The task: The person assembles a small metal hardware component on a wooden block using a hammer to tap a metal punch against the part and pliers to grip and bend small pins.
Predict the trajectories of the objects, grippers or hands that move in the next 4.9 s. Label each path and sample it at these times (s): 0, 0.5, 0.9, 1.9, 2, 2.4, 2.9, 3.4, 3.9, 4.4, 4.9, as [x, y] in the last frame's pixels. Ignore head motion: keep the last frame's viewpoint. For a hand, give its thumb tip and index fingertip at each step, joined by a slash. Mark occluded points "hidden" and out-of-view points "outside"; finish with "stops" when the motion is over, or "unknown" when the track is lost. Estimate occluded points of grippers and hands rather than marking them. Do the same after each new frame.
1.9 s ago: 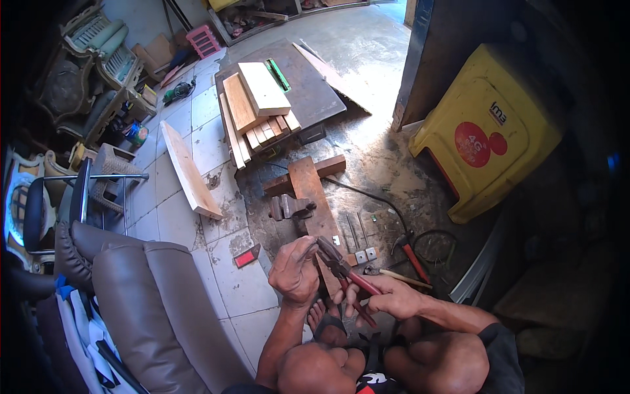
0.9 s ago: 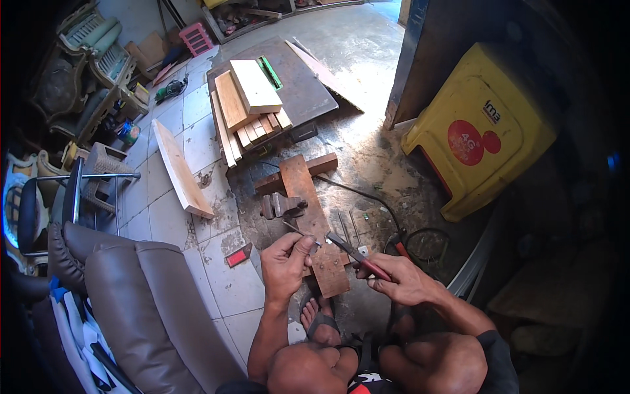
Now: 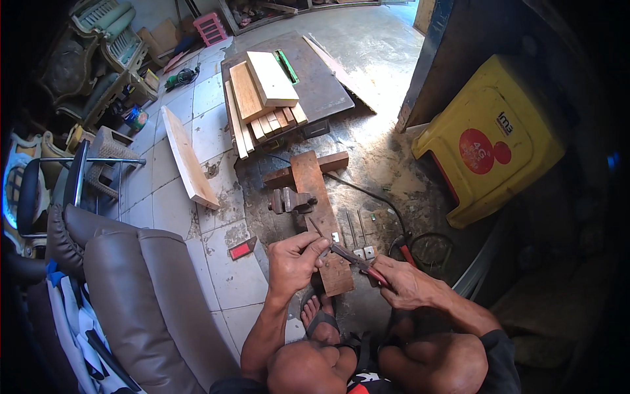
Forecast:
red-handled pliers: [362, 265] [363, 264] [365, 261] [358, 269] [356, 269] [355, 271] [377, 259] [367, 255] [367, 261] [358, 226] [362, 238]
small metal hinge plate with pin: [326, 248] [328, 246] [330, 245] [330, 241] [329, 242] [328, 240] [322, 240] [325, 245] [329, 247] [345, 258] [354, 269]
left hand: [325, 240]/[326, 242] [328, 238]/[329, 243] [328, 237]/[330, 239] [323, 244]/[323, 236] [322, 245]/[322, 237] [325, 241]/[323, 236] [316, 237]/[317, 233] [320, 243]/[323, 242] [327, 239]/[330, 244] [340, 247]/[344, 250] [337, 251]/[349, 260]
right hand: [388, 289]/[374, 280] [388, 286]/[369, 275] [383, 280]/[376, 266] [366, 290]/[360, 302] [363, 290]/[361, 303] [352, 291]/[355, 299] [384, 283]/[383, 270] [384, 278]/[377, 263] [393, 278]/[369, 269] [351, 256]/[354, 245] [360, 263]/[362, 252]

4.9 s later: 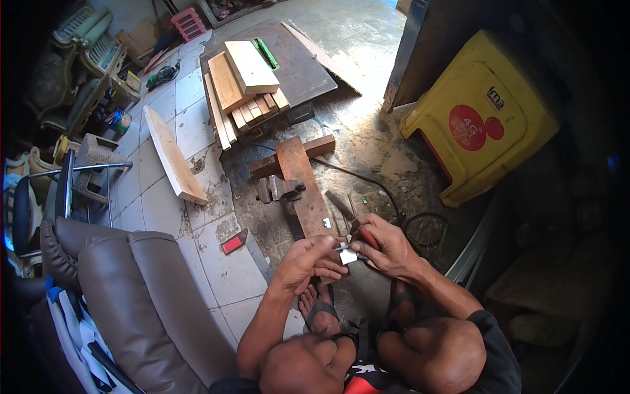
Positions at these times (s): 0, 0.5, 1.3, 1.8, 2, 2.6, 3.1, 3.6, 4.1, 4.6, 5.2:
red-handled pliers: [353, 223] [349, 225] [368, 244] [366, 245] [364, 244] [364, 243] [361, 247] [356, 249] [359, 233] [362, 217] [354, 208]
small metal hinge plate with pin: [348, 255] [344, 257] [337, 229] [335, 230] [332, 228] [333, 227] [327, 221] [314, 213] hidden hidden hidden
left hand: [328, 238]/[341, 246] [338, 252]/[340, 249] [331, 228]/[332, 221] [331, 230]/[330, 224] [332, 231]/[331, 224] [326, 228]/[326, 222] [309, 233]/[315, 213] [304, 227]/[308, 210] [288, 228]/[300, 214] [306, 232]/[312, 218] [301, 216]/[305, 204]
right hand: [353, 248]/[355, 237] [353, 252]/[354, 237] [372, 271]/[370, 248] [369, 273]/[366, 249] [368, 272]/[366, 252] [382, 269]/[366, 253] [367, 272]/[364, 263] [361, 268]/[356, 274] [372, 257]/[368, 236] [382, 230]/[387, 212] [382, 224]/[390, 206]

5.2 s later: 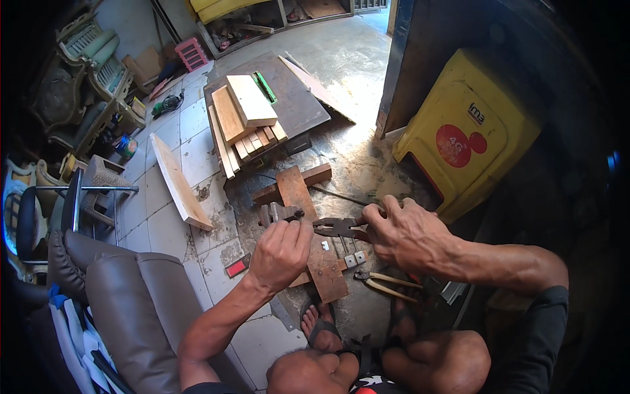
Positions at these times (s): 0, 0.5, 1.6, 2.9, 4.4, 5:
red-handled pliers: [348, 228] [343, 232] [348, 241] [351, 231] [344, 247] [344, 247]
small metal hinge plate with pin: hidden [299, 212] [306, 218] [309, 225] hidden hidden
left hand: [300, 236]/[304, 226] [285, 217]/[290, 206] [292, 227]/[299, 212] [299, 225]/[299, 219] [299, 233]/[300, 211] [294, 230]/[297, 209]
right hand: [374, 241]/[382, 224] [358, 260]/[366, 254] [358, 260]/[360, 251] [365, 246]/[366, 235] [346, 267]/[352, 277] [344, 263]/[342, 278]

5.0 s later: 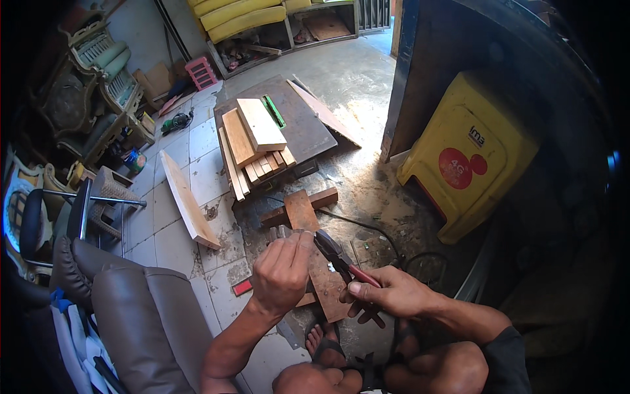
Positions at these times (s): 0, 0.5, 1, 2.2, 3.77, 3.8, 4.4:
red-handled pliers: [348, 269] [346, 271] [346, 268] [356, 250] [346, 273] stops
small metal hinge plate with pin: hidden [310, 233] [312, 235] [314, 260] [309, 251] [310, 251] [316, 242]
left hand: [301, 253]/[305, 233] [306, 254]/[307, 234] [304, 251]/[307, 234] [309, 256]/[308, 256] [305, 255]/[303, 248] [305, 255]/[303, 249] [309, 249]/[311, 242]
right hand: [349, 284]/[346, 298] [347, 285]/[349, 302] [347, 283]/[355, 301] [383, 265]/[385, 253] [359, 287]/[364, 303] [359, 287]/[366, 303] [354, 287]/[355, 300]

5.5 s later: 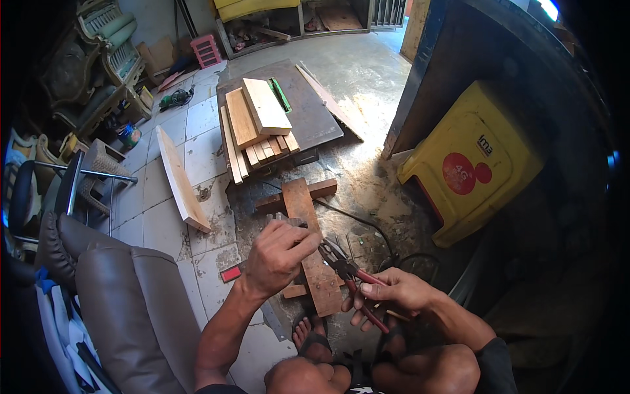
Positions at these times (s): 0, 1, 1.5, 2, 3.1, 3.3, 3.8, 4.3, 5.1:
red-handled pliers: [348, 271] [409, 270] [409, 270] [409, 270] hidden hidden hidden hidden hidden
small metal hinge plate with pin: hidden [304, 261] [313, 259] [316, 258] [316, 254] [319, 253] [322, 251] stops
claw hammer with orange-red handle: hidden [388, 269] [388, 269] [388, 269] [360, 259] [355, 264] [360, 265] [360, 266] [355, 264]
left hand: [299, 247]/[316, 239] [302, 257]/[298, 251] [307, 259]/[303, 254] [306, 259]/[308, 250] [309, 256]/[308, 247] [309, 254]/[309, 247] [314, 251]/[320, 243] [314, 254]/[312, 243] [316, 246]/[316, 241]
right hand: [362, 282]/[357, 305] [438, 302]/[437, 282] [423, 333]/[429, 321] [386, 308]/[387, 292] [381, 274]/[381, 261] [375, 278]/[377, 266] [375, 281]/[378, 269] [375, 283]/[378, 272] [370, 281]/[371, 272]

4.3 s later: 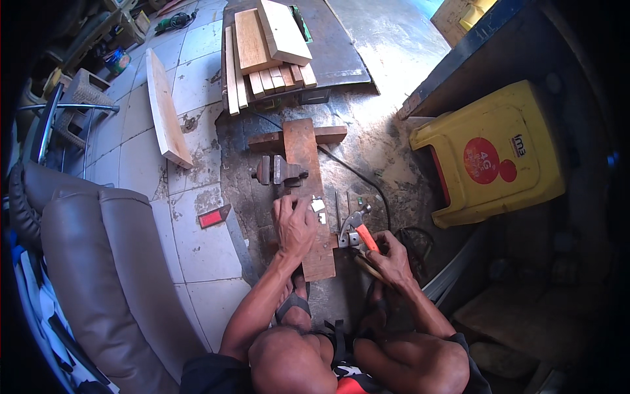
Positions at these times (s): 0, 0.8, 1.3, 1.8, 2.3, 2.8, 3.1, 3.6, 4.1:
claw hammer with orange-red handle: [366, 236] [363, 235] [343, 198] [338, 188] [335, 193] [335, 209] [342, 200] [350, 205] [382, 226]
right hand: [369, 252]/[373, 240] [366, 250]/[367, 239] [354, 214]/[351, 200] [355, 209]/[352, 198] [352, 212]/[351, 202] [352, 225]/[349, 210] [356, 220]/[354, 202] [359, 224]/[359, 206] [387, 237]/[389, 227]

